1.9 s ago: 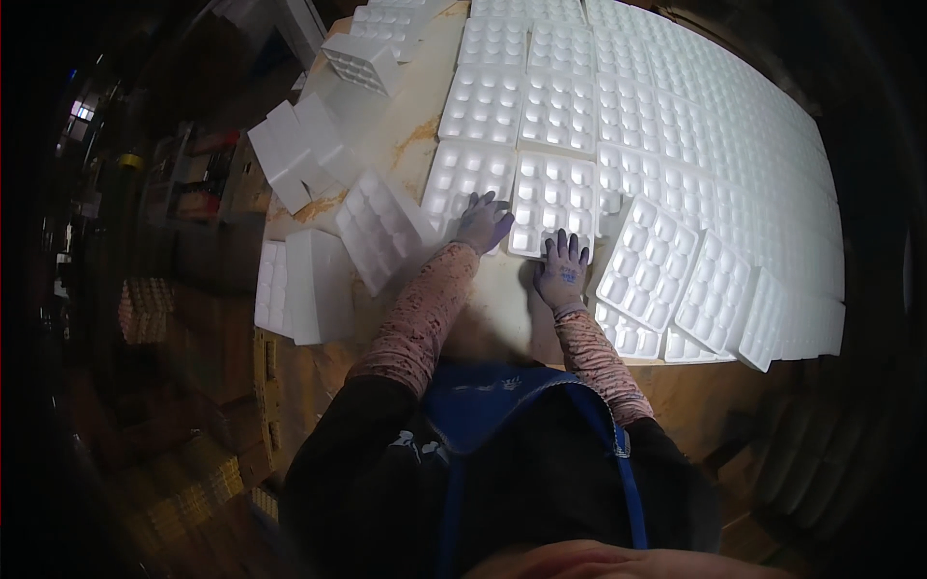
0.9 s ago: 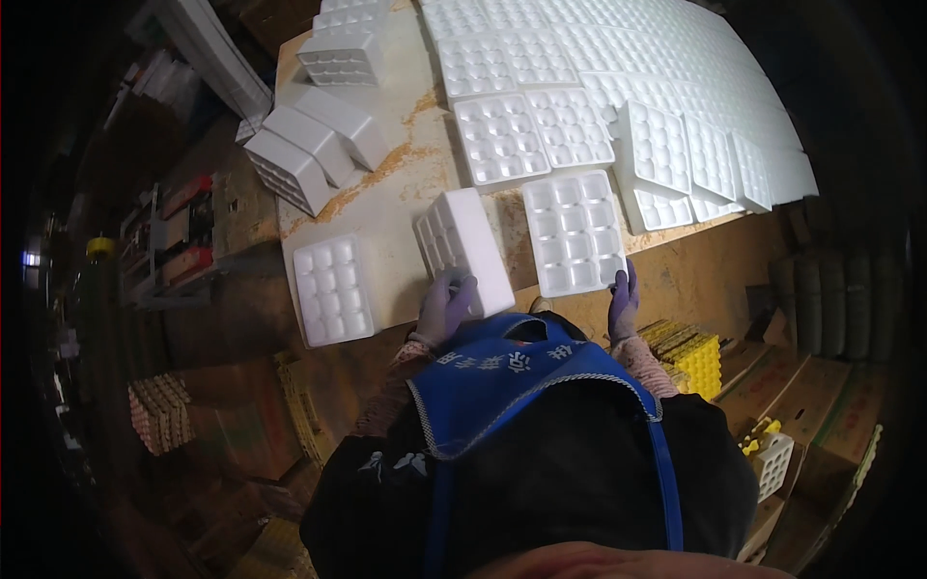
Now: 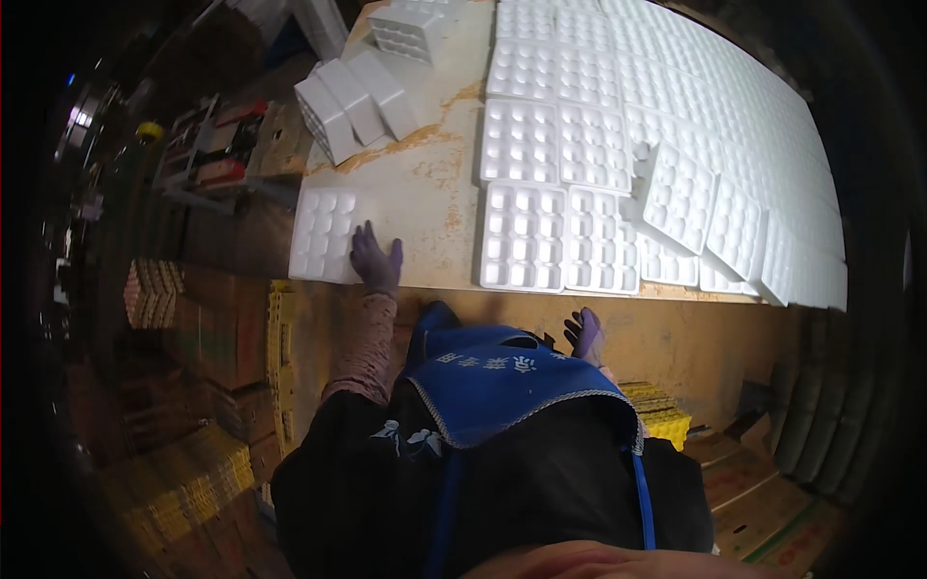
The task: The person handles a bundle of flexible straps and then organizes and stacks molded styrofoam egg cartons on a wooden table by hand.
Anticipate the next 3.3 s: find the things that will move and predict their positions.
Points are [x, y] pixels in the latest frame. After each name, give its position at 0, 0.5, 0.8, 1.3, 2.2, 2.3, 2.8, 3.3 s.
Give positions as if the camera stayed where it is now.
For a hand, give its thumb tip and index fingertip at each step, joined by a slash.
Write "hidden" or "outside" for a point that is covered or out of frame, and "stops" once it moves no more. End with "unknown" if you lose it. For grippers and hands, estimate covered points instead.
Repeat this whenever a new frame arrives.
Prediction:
white foam egg carton: [326, 234] [365, 220] [406, 225] [549, 172] [582, 200] [582, 200] [582, 200] hidden
white foam egg carton: [326, 119] [326, 119] [318, 119] [322, 148] [329, 220] stops
white foam egg carton: [352, 101] [352, 101] [352, 101] [352, 101] [364, 91] [346, 92] [333, 110] [343, 113]
white foam egg carton: [382, 94] [382, 94] [382, 94] [382, 94] [434, 88] [420, 103] [437, 130] [437, 130]
white foam egg carton: [406, 32] [406, 32] [406, 32] [406, 32] [406, 32] [406, 32] [394, 29] [363, 58]
left hand: [398, 245]/[367, 224] [373, 255]/[361, 235] [344, 169]/[322, 148] [325, 198]/[324, 188] [352, 145]/[350, 139] [330, 143]/[330, 137] [343, 128]/[338, 113] [355, 109]/[347, 97]
right hand: [584, 308]/[582, 306] [397, 239]/[411, 214] [420, 260]/[425, 233] [555, 214]/[564, 186] [442, 136]/[437, 122] [425, 155]/[422, 144] [424, 33]/[428, 8] [400, 45]/[411, 41]

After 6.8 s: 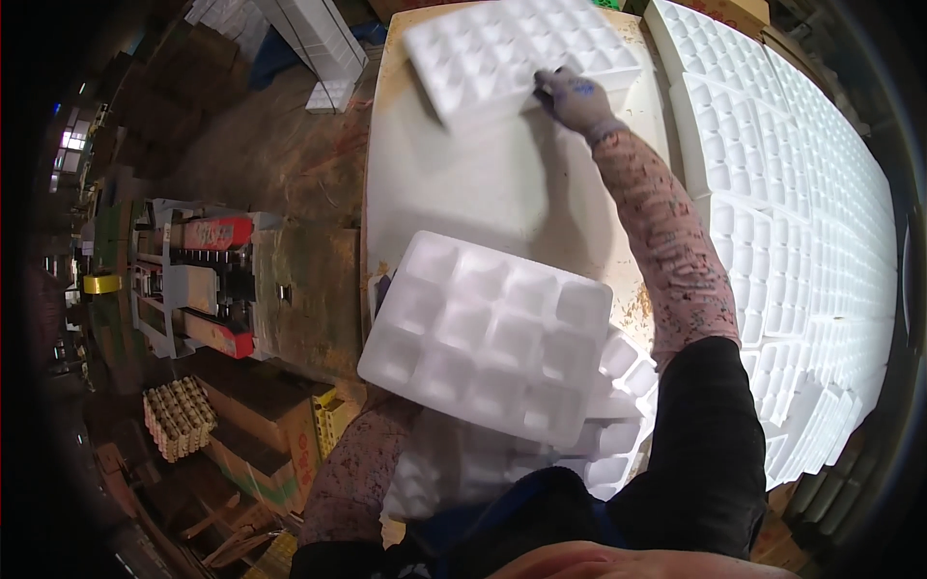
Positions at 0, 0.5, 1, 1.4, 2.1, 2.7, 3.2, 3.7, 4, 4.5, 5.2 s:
white foam egg carton: hidden hidden hidden [434, 332] [436, 337] [381, 312] [367, 303] [351, 292] [365, 230] [409, 125] [426, 126]
white foam egg carton: [623, 376] [623, 376] [623, 376] [623, 376] [623, 376] [623, 376] [604, 399] [586, 325] [612, 254] [647, 143] [663, 150]
white foam egg carton: [558, 449] [558, 449] [558, 449] [558, 449] [558, 449] [534, 273] [486, 307] [464, 296] [484, 229] [529, 122] [548, 124]
white foam egg carton: [485, 336] [485, 336] [467, 295] [393, 50] [409, 47] [426, 45] stops
white foam egg carton: [475, 61] [543, 38] [532, 36] stops
white foam egg carton: [572, 38] [636, 41] [631, 48] stops
right hand: [538, 93]/[539, 85] [590, 70]/[585, 46] [595, 291]/[585, 264] [438, 67]/[445, 57] [597, 349]/[610, 302] [616, 334]/[624, 322] [550, 396]/[579, 374] [552, 382]/[559, 357] [536, 316]/[540, 302] [589, 203]/[580, 175] [687, 503]/[731, 484]

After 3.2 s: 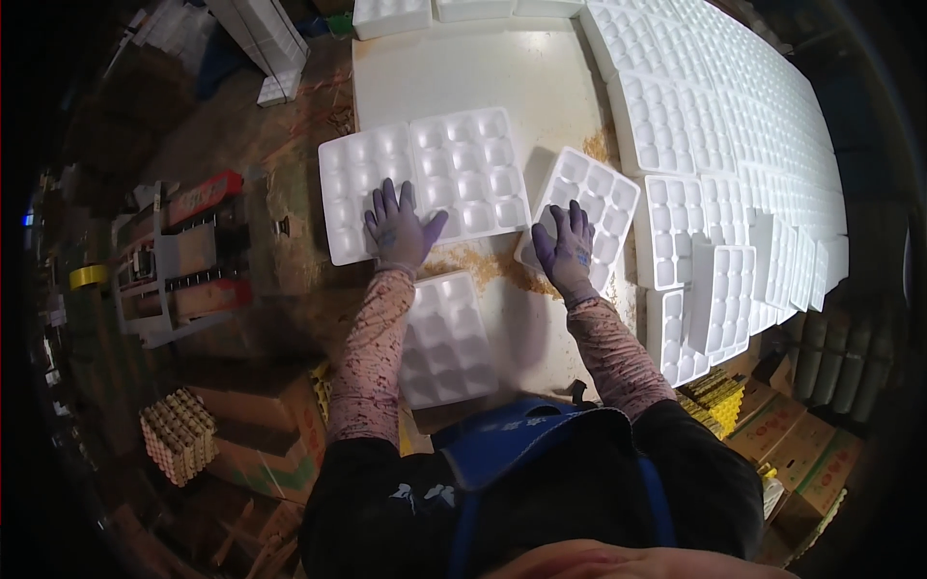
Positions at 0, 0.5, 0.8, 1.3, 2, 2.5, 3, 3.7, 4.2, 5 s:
white foam egg carton: [724, 300] [724, 300] [724, 300] [724, 300] [728, 295] [702, 229] [705, 235] [490, 143] [493, 130] [491, 105]
white foam egg carton: [439, 340] [439, 340] [439, 340] [439, 340] [431, 329] [439, 300] [453, 301] [388, 170] [397, 152] [397, 139]
white foam egg carton: [368, 191] [357, 175] [364, 128] [387, 56] [400, 53] stops
white foam egg carton: [582, 217] [549, 145] [553, 103] [562, 41] [575, 44] stops
white foam egg carton: [468, 174] [453, 151] [458, 108] [476, 40] [489, 39] stops
white foam egg carton: [771, 259] [771, 259] [771, 259] [771, 259] [771, 259] [763, 249] [755, 246] [583, 130] [578, 133] [577, 100]
white foam egg carton: [801, 271] [801, 271] [801, 271] [801, 271] [801, 271] [801, 271] [801, 271] [801, 271] [801, 271] [785, 260]
left hand: [436, 211]/[402, 181] [425, 224]/[399, 192] [432, 179]/[424, 161] [444, 95]/[444, 73] [482, 372]/[451, 339] [494, 346]/[472, 312] [495, 365]/[489, 332] [429, 222]/[424, 208] [422, 214]/[424, 188] [568, 367]/[556, 348]
right hand: [538, 229]/[556, 208] [537, 205]/[536, 178] [509, 166]/[509, 156] [529, 90]/[519, 73] [694, 330]/[725, 302] [744, 273]/[758, 259] [731, 298]/[732, 281] [545, 194]/[544, 190] [551, 202]/[543, 174] [801, 301]/[807, 281]

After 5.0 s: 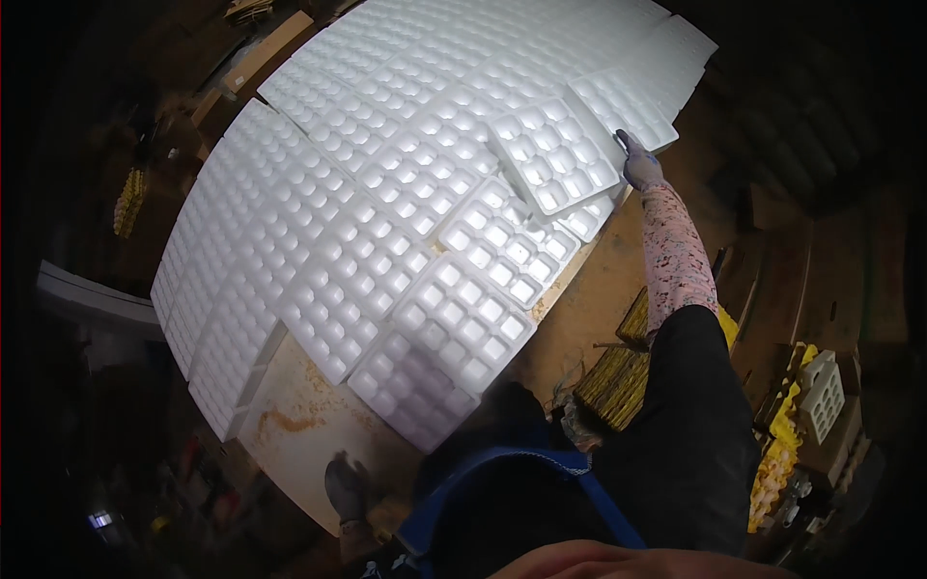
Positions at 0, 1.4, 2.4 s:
white foam egg carton: [553, 153] [281, 430] [274, 435]
white foam egg carton: [623, 110] [305, 385] [298, 386]
left hand: [352, 469]/[343, 459] [326, 473]/[305, 465] [383, 466]/[358, 446]
right hand: [632, 161]/[616, 131] [332, 438]/[327, 429] [460, 432]/[475, 407]

